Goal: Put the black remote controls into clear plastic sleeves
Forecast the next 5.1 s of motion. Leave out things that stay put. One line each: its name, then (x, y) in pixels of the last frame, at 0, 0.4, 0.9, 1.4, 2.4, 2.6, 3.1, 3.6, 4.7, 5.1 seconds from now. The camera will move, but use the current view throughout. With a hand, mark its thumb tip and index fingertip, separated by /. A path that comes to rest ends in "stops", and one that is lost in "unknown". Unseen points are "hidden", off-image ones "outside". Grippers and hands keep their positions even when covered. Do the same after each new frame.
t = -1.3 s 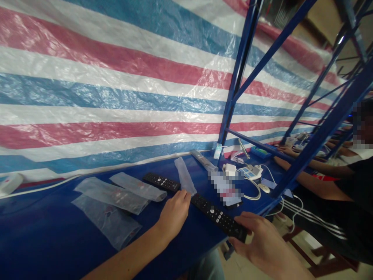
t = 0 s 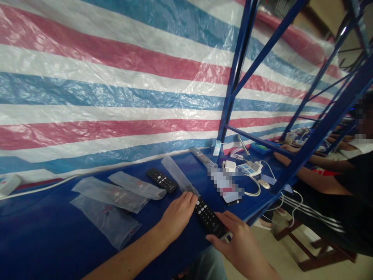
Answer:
black remote control: (206, 215) (202, 209) (196, 187) (193, 185) (195, 163) stops
black remote control: (161, 180) (161, 180) (161, 180) (161, 180) (160, 180) (160, 181) (196, 193) hidden (185, 203) (176, 190)
clear plastic sleeve: (180, 177) (185, 180) (196, 187) (193, 188) (196, 164) stops
clear plastic sleeve: (137, 185) (137, 185) (137, 185) (137, 185) (125, 182) (127, 181) (171, 180) (172, 177) (168, 183) (175, 189)
left hand: (186, 204)/(196, 203) (189, 208)/(200, 207) (201, 220)/(209, 219) (163, 190)/(160, 190) (143, 192)/(150, 192) (145, 192)/(154, 192) (169, 202)/(176, 201) (171, 198)/(176, 199) (178, 211)/(188, 207) (188, 213)/(188, 212)
right hand: (212, 232)/(211, 217) (213, 230)/(222, 231) (207, 200)/(210, 204) (193, 199)/(201, 195) (167, 186)/(175, 182) (167, 191)/(175, 187) (203, 206)/(210, 205) unknown

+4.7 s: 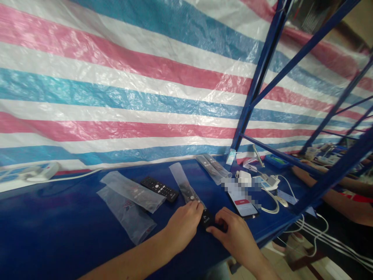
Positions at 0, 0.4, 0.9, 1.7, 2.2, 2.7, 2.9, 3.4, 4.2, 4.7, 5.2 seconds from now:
black remote control: (199, 208) (191, 194) (190, 191) (200, 170) stops
black remote control: (160, 189) (160, 189) (160, 189) (159, 190) (178, 192) (204, 204) (213, 222) (204, 232) (180, 206) (169, 196) (175, 182)
clear plastic sleeve: (185, 186) (191, 193) (189, 194) (201, 172) stops
clear plastic sleeve: (133, 191) (133, 191) (130, 190) (131, 189) (153, 187) (169, 186) (169, 185) (170, 187) (174, 196) (173, 201) (176, 183)
clear plastic sleeve with red mark: (128, 212) (128, 212) (128, 212) (128, 212) (128, 212) (128, 212) (128, 212) (128, 212) (128, 212) (114, 208) (116, 210)
left hand: (193, 216)/(202, 214) (203, 219)/(203, 219) (158, 202)/(156, 206) (153, 208)/(152, 212) (153, 214)/(164, 210) (169, 208)/(174, 211) (171, 205)/(174, 210) (175, 211)/(181, 214) (182, 222)/(190, 223) (152, 226)/(151, 226) (144, 230)/(141, 235)
right hand: (211, 225)/(216, 226) (211, 211)/(209, 211) (187, 203)/(197, 200) (172, 195)/(181, 187) (187, 204)/(194, 199) (213, 217)/(220, 221) (225, 239)/(230, 240) (217, 251)/(220, 250) (193, 218)/(201, 222) (193, 208)/(195, 209) (179, 190)/(188, 187)

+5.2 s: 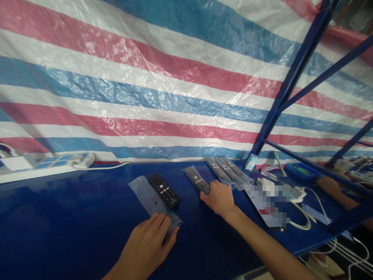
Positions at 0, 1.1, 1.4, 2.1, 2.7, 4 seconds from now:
black remote control: (198, 182) (210, 174) stops
black remote control: (164, 191) (185, 192) (207, 200) (211, 232) (188, 212) (172, 192)
clear plastic sleeve: (199, 183) (211, 175) stops
clear plastic sleeve with red mark: (154, 202) (162, 193) (167, 191) (168, 186) (169, 192) (171, 192)
left hand: (175, 224)/(170, 228) (157, 226)/(168, 223) (172, 216)/(178, 218) (174, 212)/(182, 209) (179, 222)/(191, 218) (199, 246)/(193, 251)
right hand: (202, 190)/(210, 189) (191, 206)/(199, 201) (214, 216)/(222, 217) (225, 259)/(230, 255) (195, 233)/(203, 228) (172, 204)/(183, 199)

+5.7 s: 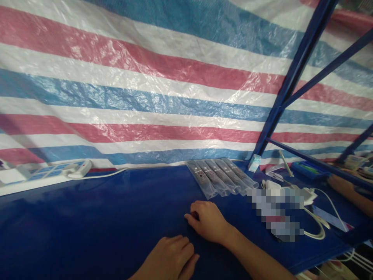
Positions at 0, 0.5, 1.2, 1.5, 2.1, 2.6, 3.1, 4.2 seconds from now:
black remote control: (202, 178) (202, 178) (202, 178) (202, 178) (202, 178) (202, 178) (200, 177) (181, 199)
clear plastic sleeve with red mark: (202, 180) (202, 180) (202, 180) (202, 180) (202, 180) (202, 180) (201, 178) (181, 199)
left hand: (193, 252)/(191, 261) (195, 252)/(190, 264) (196, 253)/(191, 264) (195, 253)/(190, 265) (195, 253)/(190, 264) (197, 255)/(193, 265) (197, 255)/(194, 266) (161, 180)/(162, 184)
right hand: (186, 215)/(193, 220) (187, 215)/(194, 220) (186, 215)/(194, 220) (186, 215)/(194, 220) (186, 215)/(194, 220) (200, 191)/(205, 187) (201, 194)/(200, 192) (186, 226)/(195, 232)

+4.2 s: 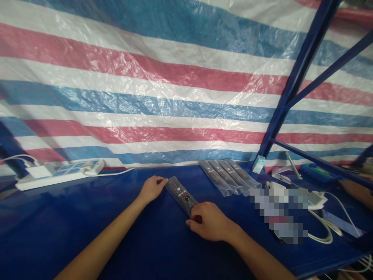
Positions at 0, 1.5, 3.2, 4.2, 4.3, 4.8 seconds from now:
black remote control: (215, 177) (215, 177) (215, 177) (213, 176) (211, 178) (202, 186)
black remote control: (184, 197) (185, 199) (187, 197) (176, 200) stops
clear plastic sleeve: (216, 178) (216, 178) (216, 178) (213, 177) (212, 179) (202, 187)
clear plastic sleeve with red mark: (184, 197) (184, 198) hidden (157, 209) (156, 210) (157, 213)
right hand: (188, 222)/(197, 227) (199, 193)/(207, 207) (192, 209)/(200, 209) (218, 190)/(215, 189) (216, 192)/(212, 193) (211, 206)/(212, 212)

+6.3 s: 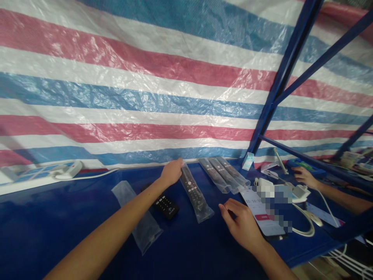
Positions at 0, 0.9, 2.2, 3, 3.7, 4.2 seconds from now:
black remote control: (214, 174) (214, 174) (214, 174) (204, 185) (203, 192) (201, 186)
black remote control: (194, 193) (203, 201) (167, 195) (174, 199) stops
clear plastic sleeve: (214, 176) (214, 176) (214, 176) (204, 186) (203, 193) (201, 186)
clear plastic sleeve: (195, 193) (200, 171) (148, 199) stops
left hand: (180, 166)/(182, 167) (198, 131)/(195, 138) (127, 177)/(128, 179) (180, 169)/(180, 169) (187, 171)/(187, 170) (185, 164)/(188, 164)
right hand: (220, 204)/(228, 220) (203, 216)/(210, 210) (181, 202)/(190, 196) (211, 207)/(206, 212) (219, 198)/(218, 208) (222, 195)/(221, 204)

